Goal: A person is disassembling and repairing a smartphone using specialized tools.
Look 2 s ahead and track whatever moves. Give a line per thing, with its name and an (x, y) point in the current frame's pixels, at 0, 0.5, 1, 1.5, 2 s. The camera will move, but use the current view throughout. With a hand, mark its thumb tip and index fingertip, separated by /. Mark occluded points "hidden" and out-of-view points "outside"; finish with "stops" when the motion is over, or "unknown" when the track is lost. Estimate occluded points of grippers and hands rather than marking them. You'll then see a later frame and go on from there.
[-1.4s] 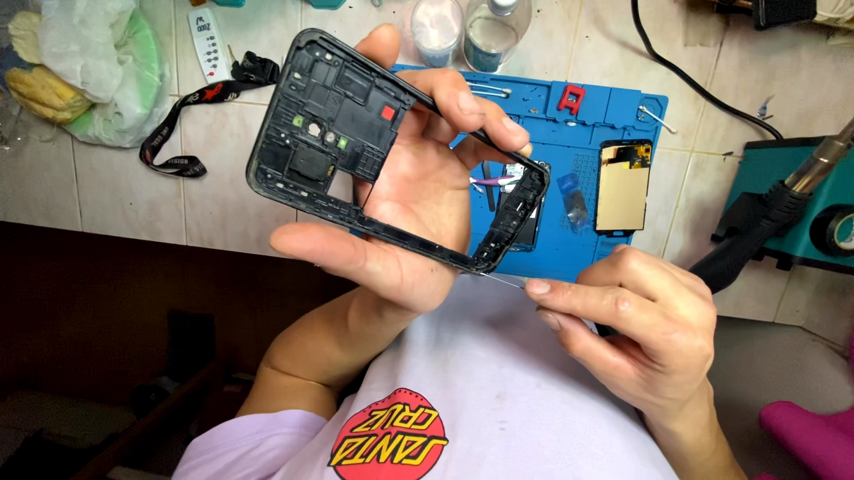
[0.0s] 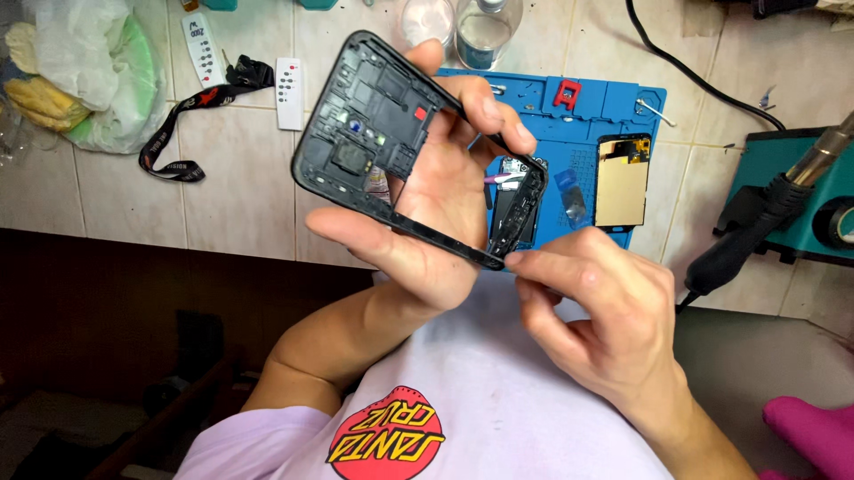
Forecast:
black smartphone midframe: (407, 153) (390, 145) (382, 148) (389, 145) (411, 143)
thin metal pry tool: (504, 263) (485, 267) (482, 269) (484, 267) hidden
left hand: (313, 229)/(434, 56) (282, 209)/(395, 33) (268, 223)/(374, 27) (278, 227)/(379, 29) (316, 202)/(412, 31)
right hand: (531, 267)/(517, 262) (510, 271)/(503, 266) (516, 274)/(499, 271) (522, 269)/(503, 268) (515, 261)/(493, 253)

